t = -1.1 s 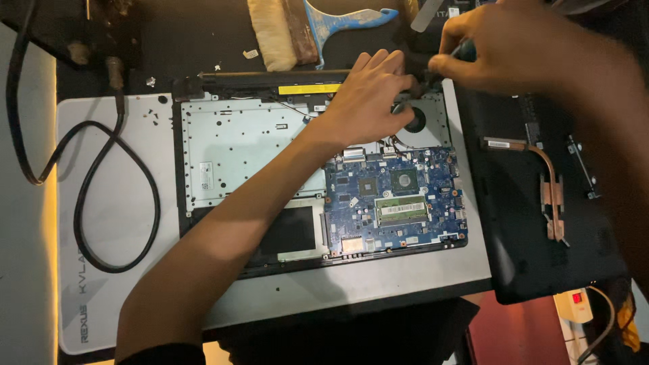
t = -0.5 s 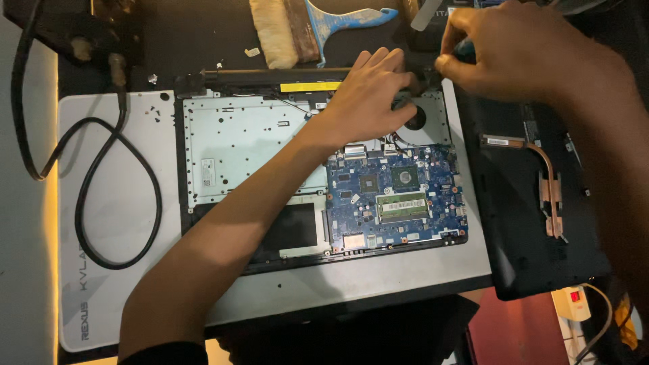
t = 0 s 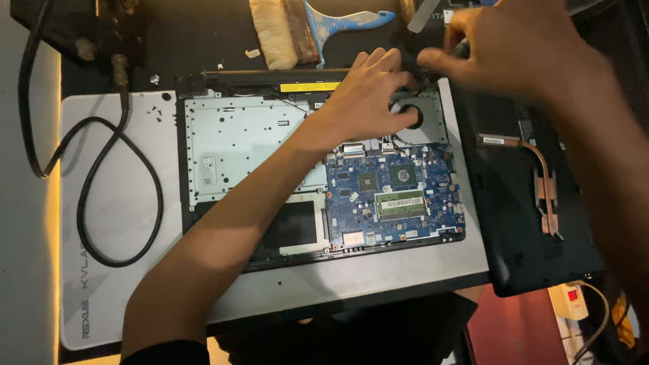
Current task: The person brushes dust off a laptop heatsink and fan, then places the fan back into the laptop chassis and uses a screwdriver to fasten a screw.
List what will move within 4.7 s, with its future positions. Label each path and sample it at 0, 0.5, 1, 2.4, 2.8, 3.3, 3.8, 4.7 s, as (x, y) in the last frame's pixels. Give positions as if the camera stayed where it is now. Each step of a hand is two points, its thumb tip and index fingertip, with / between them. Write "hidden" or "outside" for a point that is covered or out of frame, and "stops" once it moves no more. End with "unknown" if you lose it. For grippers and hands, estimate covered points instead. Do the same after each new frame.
small blue-handled screwdriver: (459, 49) (458, 48) (459, 52) (455, 49) (461, 50) (464, 61) (458, 72) (459, 55)
left hand: (417, 116)/(405, 95) (418, 156)/(410, 96) (418, 151)/(410, 91) (418, 151)/(410, 93) (417, 151)/(411, 91) (420, 149)/(409, 92) (420, 148)/(402, 99) (423, 139)/(403, 94)
right hand: (434, 55)/(477, 46) (441, 60)/(457, 45) (435, 63)/(463, 43) (433, 70)/(450, 43) (444, 67)/(457, 50) (447, 63)/(473, 52) (458, 84)/(461, 70) (445, 72)/(451, 69)

